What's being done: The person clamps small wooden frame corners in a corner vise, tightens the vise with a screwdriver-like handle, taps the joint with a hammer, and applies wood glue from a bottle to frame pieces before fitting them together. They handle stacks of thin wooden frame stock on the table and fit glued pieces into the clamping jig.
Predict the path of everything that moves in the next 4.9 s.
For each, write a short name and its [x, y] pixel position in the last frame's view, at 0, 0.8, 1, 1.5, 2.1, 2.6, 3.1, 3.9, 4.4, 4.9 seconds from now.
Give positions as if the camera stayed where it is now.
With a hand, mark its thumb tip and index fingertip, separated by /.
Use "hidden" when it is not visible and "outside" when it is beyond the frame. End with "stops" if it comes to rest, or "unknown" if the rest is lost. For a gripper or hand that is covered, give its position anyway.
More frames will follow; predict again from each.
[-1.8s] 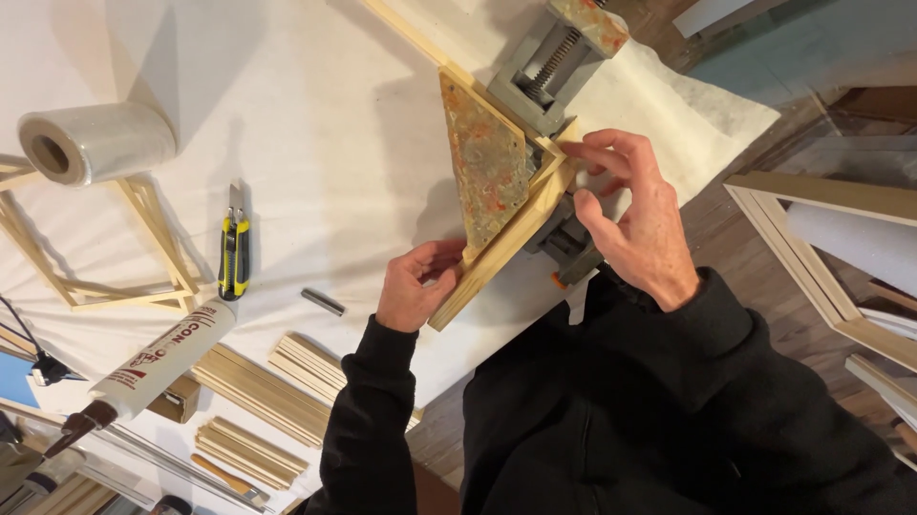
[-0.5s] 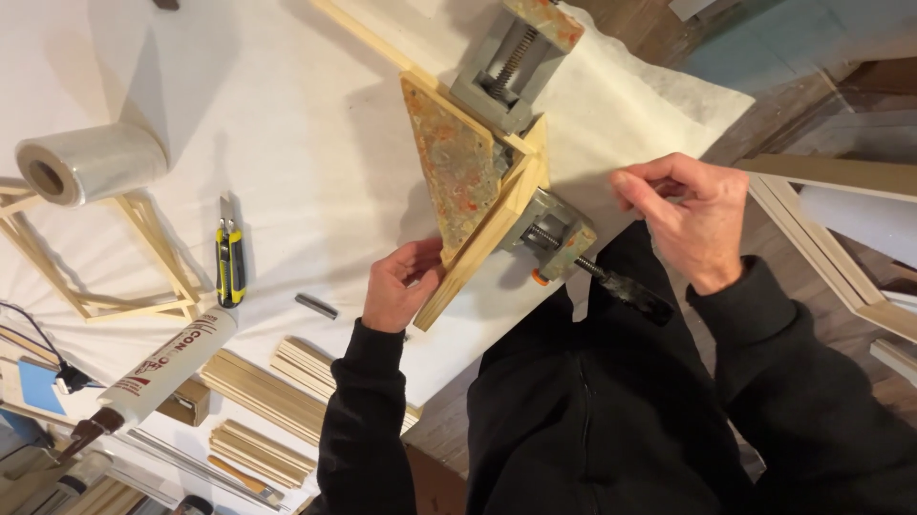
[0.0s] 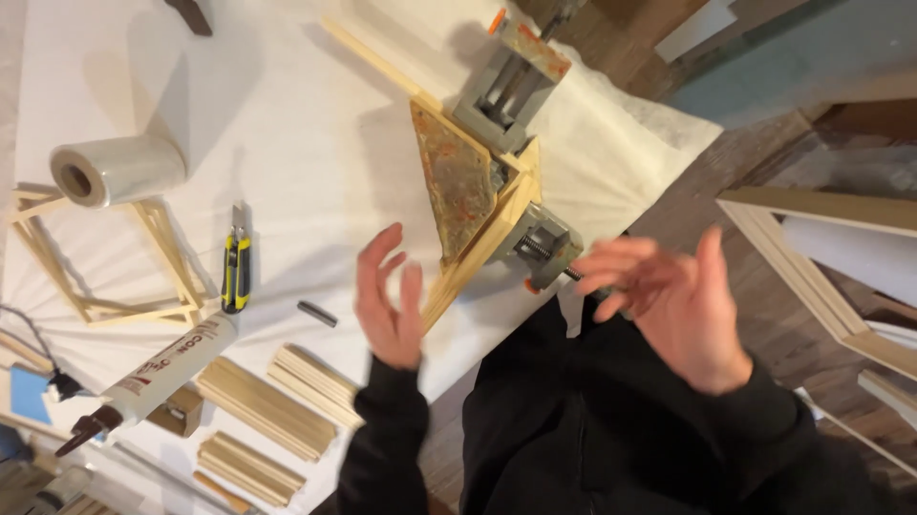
black vise screw handle: [629, 297] [624, 299] [625, 295] [629, 286] [605, 268] [618, 279] [634, 304] [634, 304] [662, 310] [634, 293]
black vise screw handle: [565, 14] [565, 14] [565, 14] [565, 14] [565, 14] [565, 14] [565, 14] [565, 14] [565, 14] outside
light wooden frame piece: [476, 252] [507, 218] [508, 212] [511, 199] [485, 235] [478, 241] [494, 257] [503, 232] stops
left hand: [428, 279]/[417, 235] [496, 247]/[499, 222] [498, 239]/[503, 218] [498, 228]/[506, 207] [499, 237]/[505, 208] [507, 243]/[500, 217] [555, 237]/[534, 228] [488, 144]/[457, 125] [664, 305]/[656, 290] [643, 269]/[656, 295]
right hand: [719, 235]/[597, 246] [617, 320]/[630, 276] [618, 314]/[628, 271] [639, 277]/[618, 284] [581, 272]/[605, 272] [600, 307]/[608, 266] [648, 167]/[655, 143] [716, 210]/[702, 182] outside outside

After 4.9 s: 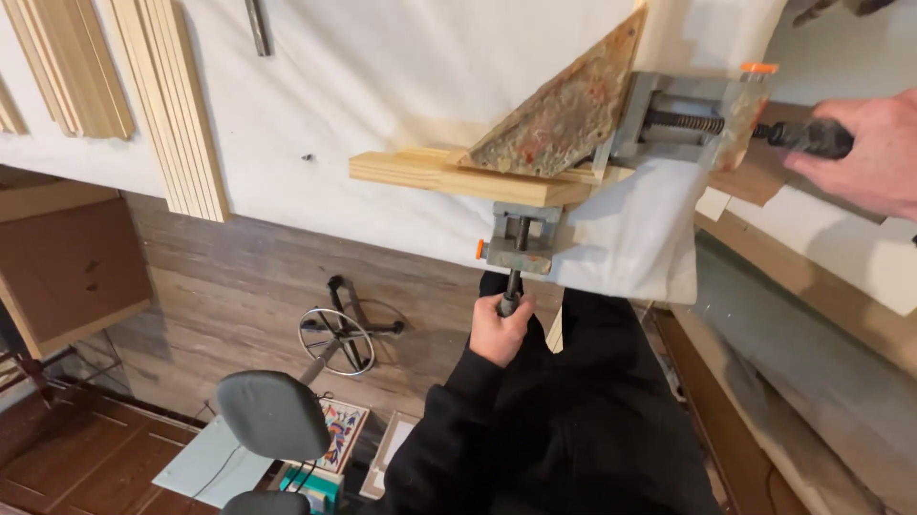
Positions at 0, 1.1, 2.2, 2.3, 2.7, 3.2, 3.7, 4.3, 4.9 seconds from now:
black vise screw handle: [507, 305] [519, 320] [537, 319] [536, 319] [527, 324] [560, 298] hidden hidden hidden
black vise screw handle: [812, 137] [850, 133] hidden hidden hidden hidden hidden hidden hidden
light wooden frame piece: [466, 179] [466, 179] [469, 167] [470, 169] [465, 172] [470, 167] [485, 156] stops
left hand: [534, 297]/[521, 321] [532, 340]/[526, 319] [419, 134]/[447, 129] [418, 134]/[445, 129] [418, 136]/[444, 131] [416, 141]/[439, 134] [423, 138]/[443, 128] stops
right hand: [786, 161]/[809, 144] [815, 240]/[826, 215] [522, 316]/[540, 308] [517, 311]/[548, 311] [540, 319]/[524, 327] [595, 242]/[629, 232] [589, 150]/[635, 129] [588, 144]/[633, 133] [535, 143]/[639, 121]

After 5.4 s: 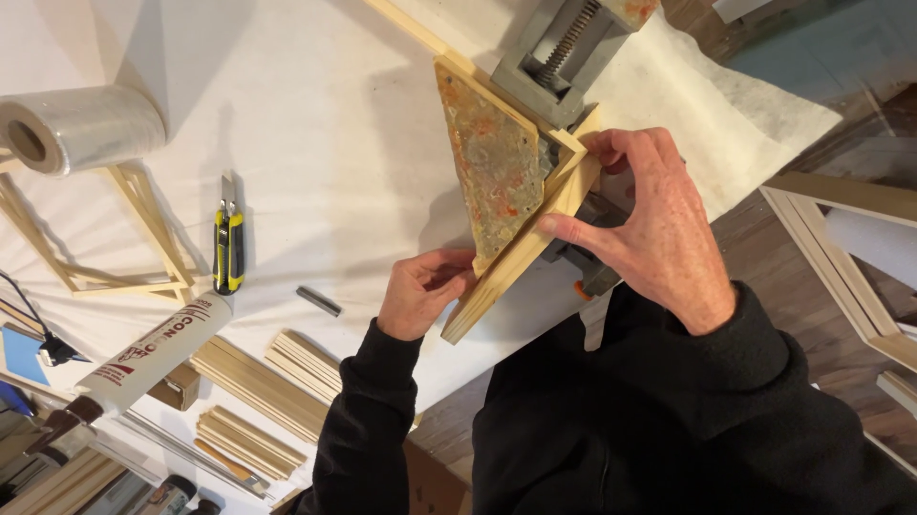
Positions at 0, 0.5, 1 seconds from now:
light wooden frame piece: [517, 252] [514, 255] [546, 242]
left hand: [466, 279]/[475, 256] [462, 282]/[469, 258] [538, 254]/[561, 177]

